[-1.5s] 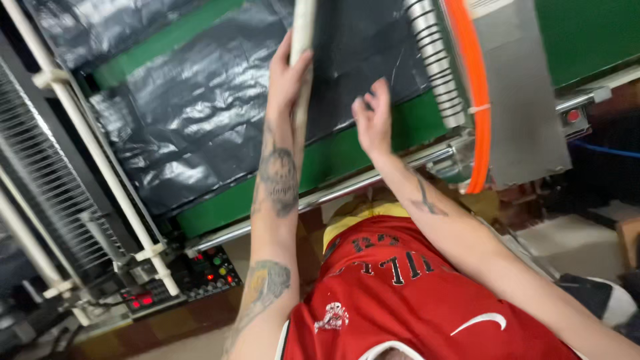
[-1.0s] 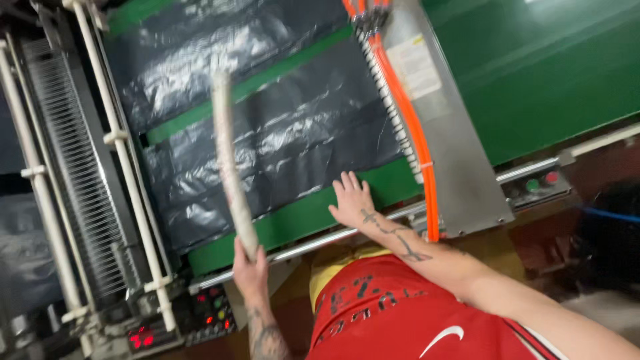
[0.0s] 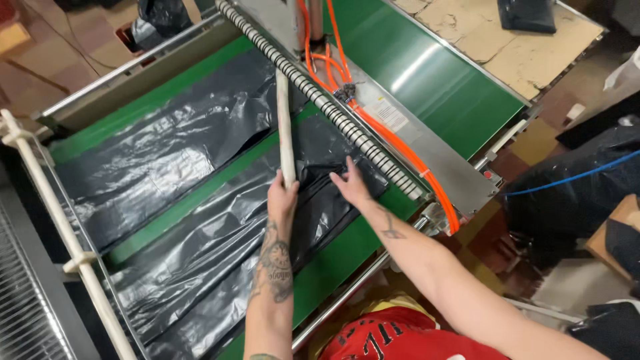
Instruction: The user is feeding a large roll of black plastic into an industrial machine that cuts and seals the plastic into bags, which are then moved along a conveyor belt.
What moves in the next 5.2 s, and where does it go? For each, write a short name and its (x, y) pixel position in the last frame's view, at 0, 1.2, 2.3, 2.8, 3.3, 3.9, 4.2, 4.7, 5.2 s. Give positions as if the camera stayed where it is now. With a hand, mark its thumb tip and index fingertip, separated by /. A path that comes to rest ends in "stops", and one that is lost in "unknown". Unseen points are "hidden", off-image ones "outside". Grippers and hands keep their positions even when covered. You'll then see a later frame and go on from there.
long white wrapped stick: (287, 160) (127, 269) (229, 206) (140, 282) (192, 327) (181, 321) (177, 319) (196, 321) (198, 222)
stack of black plastic bags: (240, 240) (289, 213) (270, 221) (269, 221) (269, 221) (269, 221) (269, 221) hidden hidden
left hand: (295, 180)/(279, 168) (179, 303)/(153, 305) (254, 241)/(228, 234) (191, 299)/(153, 307) (253, 351)/outside (250, 351)/outside (249, 350)/outside (248, 350)/(218, 358) (232, 247)/(206, 244)
right hand: (327, 177)/(342, 160) (276, 318)/(255, 302) (312, 148)/(314, 132) (276, 286)/(266, 277) (318, 249)/(311, 238) (317, 250)/(312, 242) (316, 251)/(312, 244) (314, 263)/(308, 255) (269, 247)/(273, 225)

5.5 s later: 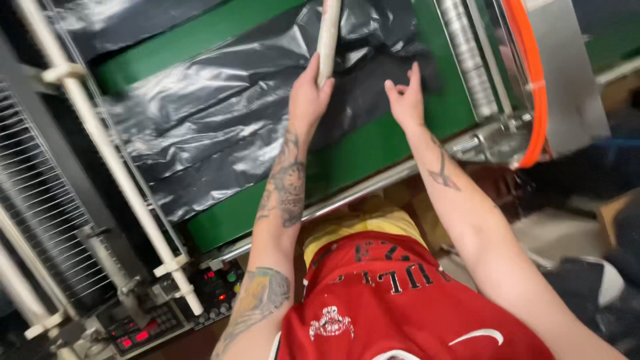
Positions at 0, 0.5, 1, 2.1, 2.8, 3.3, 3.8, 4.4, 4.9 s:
long white wrapped stick: (327, 45) (300, 131) (241, 151) outside (257, 148) (136, 126) (353, 27) (242, 146) (147, 120)
stack of black plastic bags: (270, 110) (319, 85) (319, 85) (283, 95) (298, 85) stops
left hand: (330, 82)/(316, 54) (303, 189)/(288, 166) (279, 204)/(255, 196) (344, 47)/(324, 23) (288, 206)/(263, 196) (198, 153)/(163, 155) (353, 55)/(344, 39) (270, 197)/(245, 188) (199, 156)/(165, 152)
right hand: (387, 85)/(414, 65) (381, 98)/(393, 74) (357, 123)/(358, 101) (367, 91)/(380, 70) (379, 135)/(387, 102) (322, 223)/(298, 203) (379, 123)/(392, 91) (379, 140)/(384, 109) (359, 150)/(363, 125)

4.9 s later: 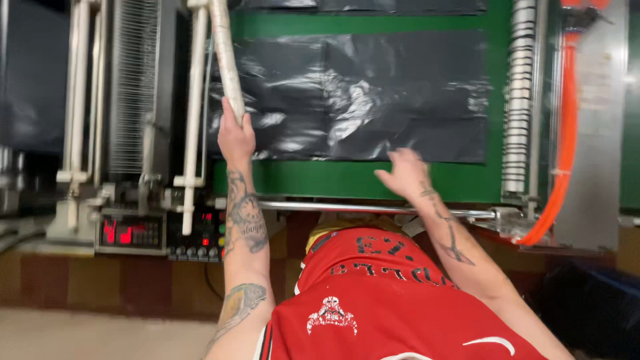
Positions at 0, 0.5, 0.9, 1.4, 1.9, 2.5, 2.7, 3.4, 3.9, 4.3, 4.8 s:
long white wrapped stick: (228, 70) (408, 61) (321, 125) (212, 104) (360, 39) (307, 109) (246, 115) (297, 39) (356, 93) (258, 103) (232, 39)
stack of black plastic bags: (350, 97) (350, 97) (350, 97) (350, 97) (364, 95) (361, 91) stops
left hand: (249, 116)/(227, 100) (395, 85)/(388, 68) (302, 180)/(296, 157) (244, 163)/(219, 151) (361, 84)/(347, 62) (297, 170)/(284, 148) (263, 173)/(243, 157) (311, 89)/(293, 68) (344, 142)/(335, 115) (272, 161)/(251, 142) (251, 82)/(228, 62)
right hand: (377, 174)/(390, 156) (399, 158)/(415, 140) (399, 178)/(410, 159) (396, 181)/(410, 158) (355, 122)/(377, 101) (394, 187)/(409, 167) (391, 190)/(405, 171) (328, 155)/(330, 125) (398, 191)/(409, 178) (394, 192)/(402, 181) (311, 185)/(306, 167)

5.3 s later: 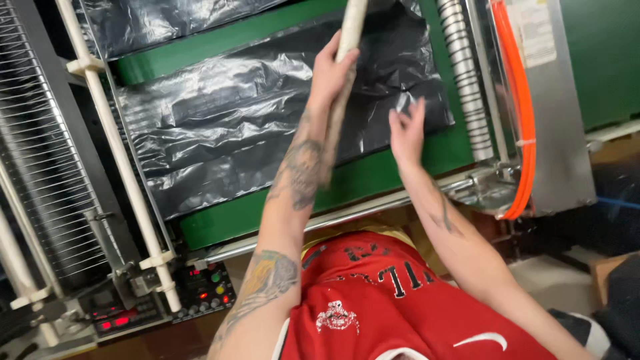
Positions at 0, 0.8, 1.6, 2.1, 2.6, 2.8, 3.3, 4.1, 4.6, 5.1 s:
long white wrapped stick: (351, 30) (180, 162) (341, 49) (247, 147) (134, 137) (199, 70) (355, 67) (143, 151) (285, 42) (323, 114)
stack of black plastic bags: (285, 110) (299, 104) (299, 104) (299, 104) (299, 104) (299, 104) (299, 104) (299, 104) (277, 116) (288, 112)
left hand: (347, 50)/(338, 32) (222, 201)/(192, 197) (339, 74)/(332, 51) (263, 212)/(240, 198) (189, 179)/(156, 176) (234, 118)/(207, 106) (354, 103)/(339, 81) (181, 174)/(146, 171) (300, 71)/(280, 55) (315, 175)/(303, 148)
right hand: (386, 118)/(402, 105) (380, 180)/(383, 163) (368, 119)/(388, 90) (369, 187)/(372, 173) (370, 186)/(375, 174) (372, 186)/(378, 177) (371, 186)/(377, 180) (245, 192)/(234, 161) (319, 104)/(332, 81) (369, 150)/(385, 124)

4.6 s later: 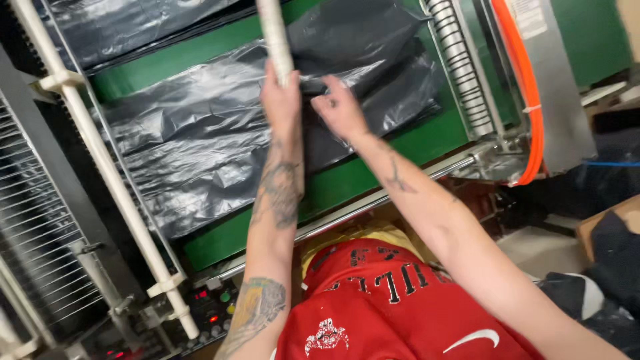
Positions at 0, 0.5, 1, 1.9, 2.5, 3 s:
long white wrapped stick: (277, 45) (325, 112) (148, 230) (208, 147) (210, 201) (218, 205)
left hand: (295, 72)/(272, 58) (323, 174)/(308, 148) (232, 253)/(176, 256) (249, 211)/(223, 205) (261, 241)/(231, 245) (262, 239)/(233, 240)
right hand: (318, 103)/(327, 80) (368, 145)/(379, 119) (359, 154)/(362, 132) (346, 172)/(345, 154) (351, 174)/(344, 159) (351, 169)/(347, 155)

